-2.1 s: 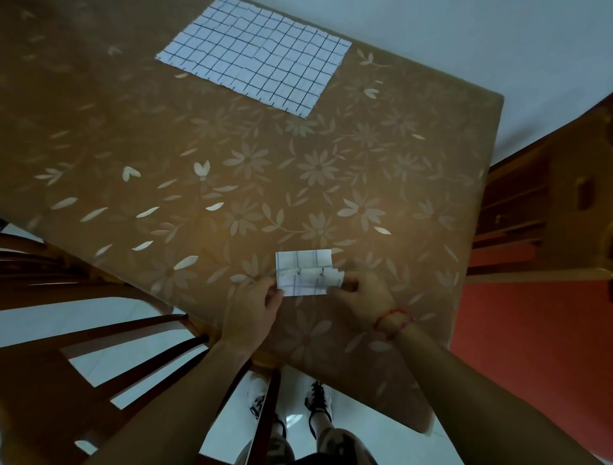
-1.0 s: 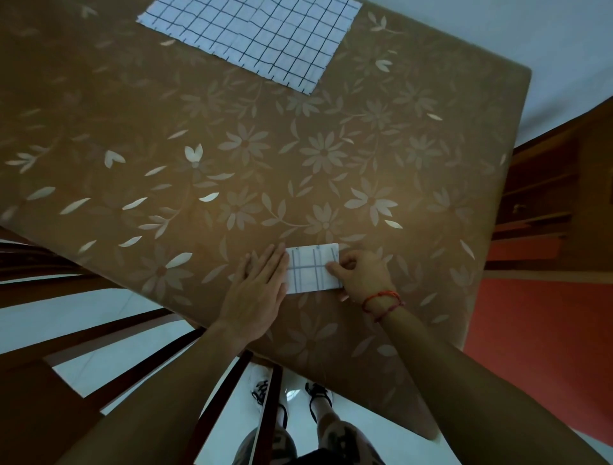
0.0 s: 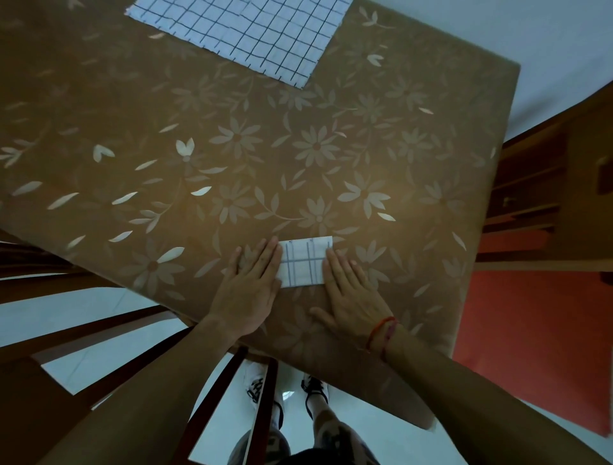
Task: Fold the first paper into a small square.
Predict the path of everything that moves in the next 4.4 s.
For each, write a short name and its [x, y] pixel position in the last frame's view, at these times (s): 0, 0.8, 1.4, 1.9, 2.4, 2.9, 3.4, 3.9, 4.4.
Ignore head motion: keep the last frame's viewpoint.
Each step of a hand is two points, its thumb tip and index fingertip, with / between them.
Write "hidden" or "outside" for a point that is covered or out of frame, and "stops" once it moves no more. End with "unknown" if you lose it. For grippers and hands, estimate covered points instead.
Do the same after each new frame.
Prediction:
small folded white checked sheet: [306, 262] [300, 262] [301, 268] [313, 263] [384, 225] [394, 193] [394, 193] [398, 194] [400, 190]
left hand: [278, 278]/[276, 246] [280, 278]/[279, 248] [277, 266]/[289, 241] [295, 259]/[292, 250] [352, 218]/[351, 212] [365, 183]/[363, 179] [369, 183]/[366, 177] [375, 183]/[374, 176] [378, 172]/[375, 171]
right hand: [311, 302]/[330, 263] [312, 266]/[319, 237] [320, 272]/[324, 236] [343, 265]/[344, 261] [423, 238]/[421, 237] [420, 204]/[426, 204] [414, 203]/[422, 200] [420, 203]/[422, 201] [424, 188]/[434, 177]

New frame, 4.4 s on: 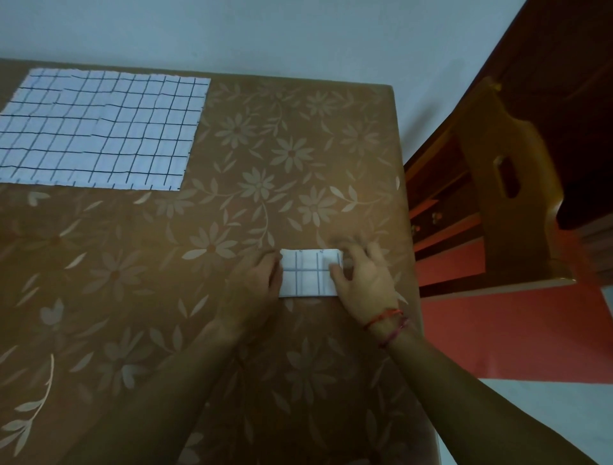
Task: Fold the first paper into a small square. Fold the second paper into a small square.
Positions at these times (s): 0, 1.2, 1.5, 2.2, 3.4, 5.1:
left hand: [278, 265]/[279, 259] [285, 297]/[282, 268] [298, 314]/[298, 282] [265, 266]/[268, 273] [282, 273]/[282, 281] unknown
right hand: [334, 262]/[341, 243] [314, 286]/[324, 251] [311, 286]/[325, 252] [354, 259]/[351, 258] [342, 271]/[341, 273] unknown

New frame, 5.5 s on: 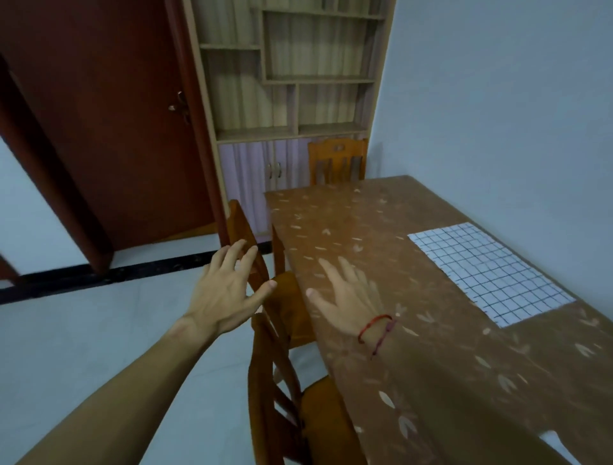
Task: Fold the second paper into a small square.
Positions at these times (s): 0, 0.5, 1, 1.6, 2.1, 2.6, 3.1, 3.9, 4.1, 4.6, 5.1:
white sheet with black grid: [488, 270] [488, 270] [488, 270] [488, 270] [488, 270] [488, 270] [488, 270] [488, 270] [488, 270] [477, 265] [461, 259]
left hand: [274, 279]/[254, 247] [211, 236]/[202, 216] [208, 213]/[206, 199] [284, 187]/[285, 176] [341, 196]/[350, 188] [367, 200]/[382, 199] [405, 230]/[414, 225] [432, 253]/[438, 246] [433, 250]/[436, 245] [434, 244]/[430, 245] [431, 241]/[429, 241]
right hand: [310, 286]/[320, 256] [257, 245]/[274, 223] [247, 219]/[265, 202] [308, 201]/[328, 196] [366, 214]/[390, 212] [387, 223]/[413, 227] [431, 263]/[449, 268] [460, 278]/[485, 292] [462, 283]/[481, 296] [452, 275]/[477, 282] [428, 251]/[435, 253]

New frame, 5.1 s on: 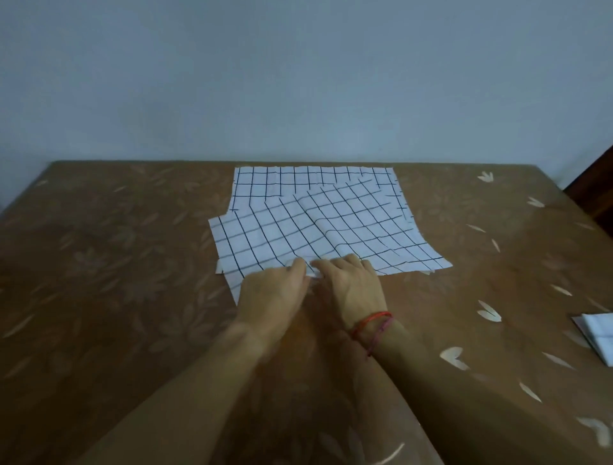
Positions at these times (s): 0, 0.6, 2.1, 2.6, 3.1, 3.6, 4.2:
white sheet with black grid: [318, 233] [333, 283] [315, 435] outside outside outside outside
left hand: [309, 271]/[300, 271] [252, 385]/[259, 377] outside outside outside [229, 463]/[225, 460] outside
right hand: [313, 286]/[317, 274] [344, 357]/[330, 339] outside outside outside outside outside

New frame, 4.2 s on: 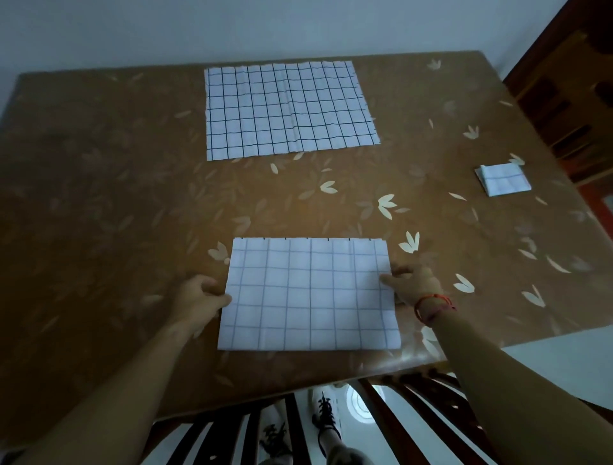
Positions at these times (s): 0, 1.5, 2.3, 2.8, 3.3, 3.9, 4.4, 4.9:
left hand: [229, 298]/[219, 285] [289, 351]/[290, 337] [301, 379]/[295, 346] [275, 382]/[249, 351] [269, 381]/[249, 346] [269, 376]/[251, 340] [267, 367]/[249, 336] [346, 354]/[334, 315]
right hand: [380, 276]/[390, 276] [371, 311]/[384, 292] [305, 385]/[308, 342] [361, 372]/[379, 330] [380, 347]/[391, 319] [387, 300]/[390, 317] [381, 307]/[385, 307] [361, 342]/[362, 326]

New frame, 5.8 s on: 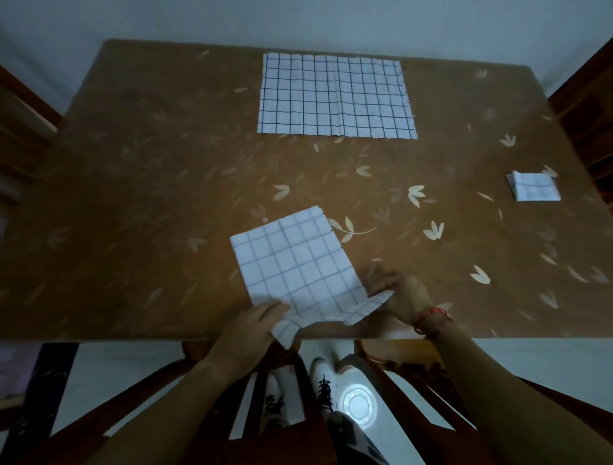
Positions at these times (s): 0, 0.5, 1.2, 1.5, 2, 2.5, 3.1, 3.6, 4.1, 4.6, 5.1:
white sheet with black grid: [309, 263] [295, 265] [288, 257] stops

